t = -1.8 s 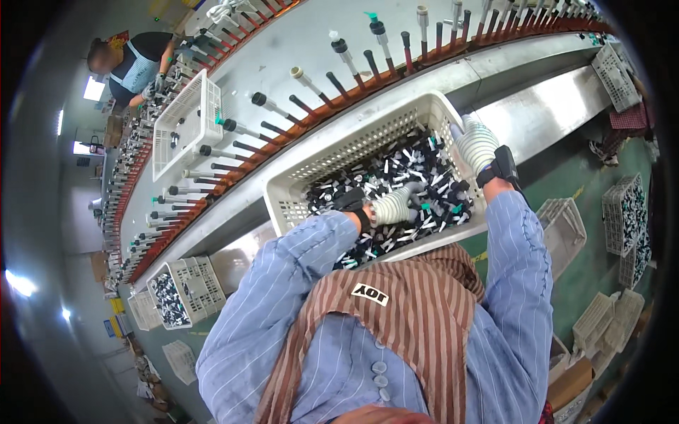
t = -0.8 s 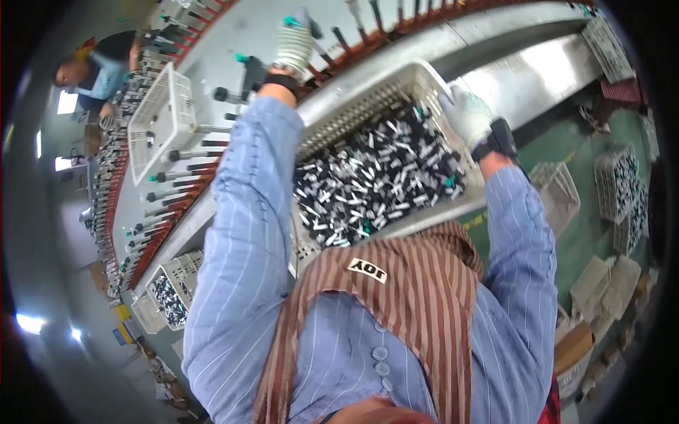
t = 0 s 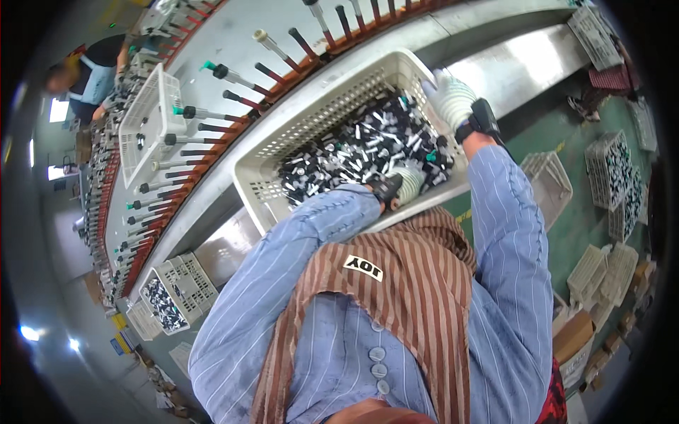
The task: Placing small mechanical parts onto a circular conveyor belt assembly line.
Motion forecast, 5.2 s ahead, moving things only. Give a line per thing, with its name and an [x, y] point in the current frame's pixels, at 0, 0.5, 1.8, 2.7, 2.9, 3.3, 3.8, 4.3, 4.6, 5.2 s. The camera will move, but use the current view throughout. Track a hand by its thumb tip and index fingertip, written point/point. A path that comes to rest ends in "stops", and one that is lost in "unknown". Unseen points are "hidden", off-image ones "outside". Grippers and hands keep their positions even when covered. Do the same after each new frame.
black pump head with clear nozzle: hidden [384, 88] [183, 113] [183, 113] [183, 113] [183, 113] [183, 113] [183, 113] hidden hidden
black pump head with clear nozzle: hidden hidden hidden outside [345, 6] [294, 18] [215, 95] stops
black pump head with clear nozzle: hidden hidden hidden hidden hidden hidden hidden [346, 97] [297, 95] [300, 87]
left hand: [418, 184]/[418, 179] [386, 94]/[389, 100] [406, 183]/[417, 178] outside outside/[349, 1] [300, 20]/[294, 17] [440, 184]/[439, 181] [356, 95]/[352, 93] [295, 94]/[292, 97] [303, 95]/[302, 93]
right hand: [424, 83]/[434, 82] [440, 88]/[449, 87] [430, 86]/[440, 81] [432, 88]/[441, 88] [436, 92]/[445, 91] [429, 86]/[439, 82] [431, 88]/[441, 90] [429, 86]/[439, 84] [429, 87]/[439, 83] [460, 126]/[467, 117]

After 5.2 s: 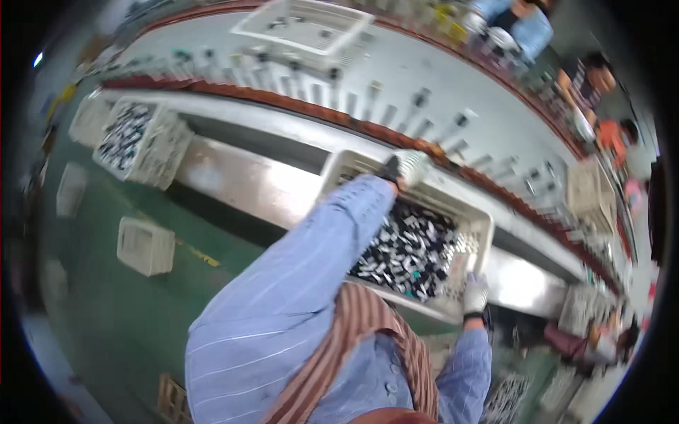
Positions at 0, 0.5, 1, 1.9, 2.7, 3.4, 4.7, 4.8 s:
black pump head with clear nozzle: [416, 156] [423, 155] [442, 90] [489, 136] [251, 61] stops
left hand: [423, 167]/[420, 164] [424, 160]/[417, 156] [452, 89]/[453, 95] [486, 139]/[480, 136] [406, 265]/[401, 269] [424, 256]/[421, 258] [472, 104]/[473, 113] [467, 105]/[466, 115]
right hand: [465, 273]/[471, 273] [466, 258]/[470, 264] [467, 255]/[472, 259] [465, 257]/[472, 261] [465, 252]/[470, 258] [471, 254]/[476, 259] [470, 264]/[473, 267] [469, 265]/[473, 267]

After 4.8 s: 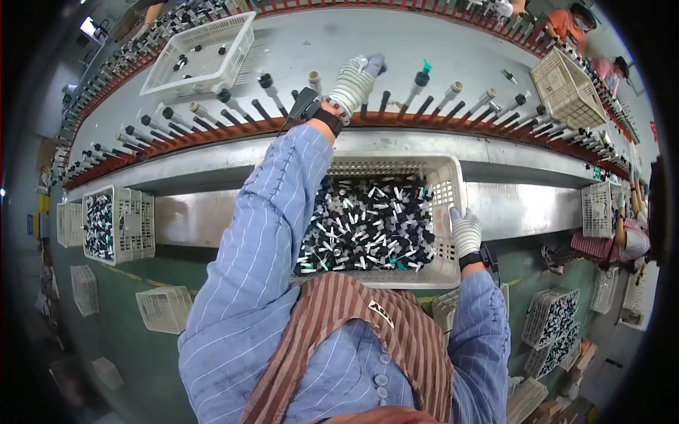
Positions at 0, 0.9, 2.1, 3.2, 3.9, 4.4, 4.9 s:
black pump head with clear nozzle: [379, 67] [275, 77] [275, 77] hidden hidden hidden hidden
black pump head with clear nozzle: hidden hidden [315, 73] [248, 87] [248, 87] [248, 87] hidden
black pump head with clear nozzle: hidden hidden hidden [388, 76] [330, 70] [290, 80] [290, 80]
left hand: [377, 59]/[382, 68] [381, 239]/[375, 232] [320, 68]/[317, 68] [391, 77]/[390, 76] [352, 76]/[341, 79] [383, 257]/[385, 252] [413, 147]/[409, 155]
right hand: [455, 211]/[463, 212] [452, 202]/[464, 204] stops

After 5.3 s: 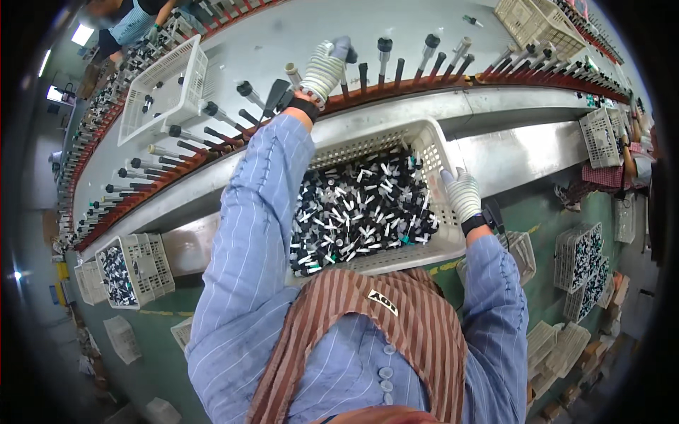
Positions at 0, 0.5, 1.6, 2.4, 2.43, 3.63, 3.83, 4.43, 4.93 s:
black pump head with clear nozzle: [348, 53] [89, 236] [89, 236] [89, 236] [89, 236] hidden hidden hidden hidden
black pump head with clear nozzle: hidden hidden [352, 197] hidden hidden [192, 125] stops
black pump head with clear nozzle: hidden hidden hidden hidden hidden hidden [372, 214] [291, 60] [180, 133]
left hand: [345, 38]/[352, 51] [321, 87]/[306, 74] [379, 164]/[377, 162] [318, 24]/[324, 39] [296, 28]/[306, 40] [374, 239]/[377, 231] [374, 216]/[376, 215] [300, 39]/[312, 54] [260, 80]/[248, 79]

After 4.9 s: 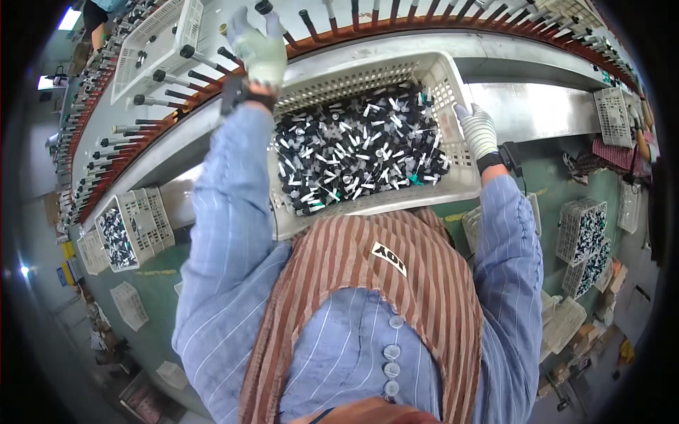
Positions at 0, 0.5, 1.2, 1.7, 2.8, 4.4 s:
black pump head with clear nozzle: hidden hidden hidden hidden outside [174, 60]
left hand: [262, 10]/[249, 10] [356, 156]/[354, 153] outside [318, 5]/outside outside [365, 149]/[363, 147]

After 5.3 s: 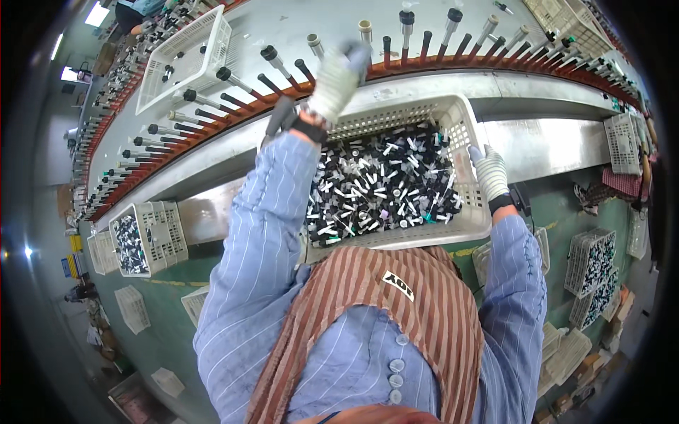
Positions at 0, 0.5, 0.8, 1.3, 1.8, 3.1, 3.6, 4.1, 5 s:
black pump head with clear nozzle: [354, 52] [335, 45] [285, 67] [207, 92] [207, 92] hidden hidden hidden hidden
black pump head with clear nozzle: hidden hidden hidden hidden [377, 78] [203, 91] [203, 91] [203, 91] hidden
black pump head with clear nozzle: hidden hidden hidden hidden hidden hidden [397, 148] [366, 31] [249, 60]
left hand: [370, 55]/[368, 56] [331, 29]/[336, 41] [283, 50]/[276, 46] [385, 207]/[381, 201] [370, 90]/[367, 82] [393, 217]/[399, 215] [382, 130]/[389, 137] [368, 16]/[372, 24] [383, 211]/[384, 206]

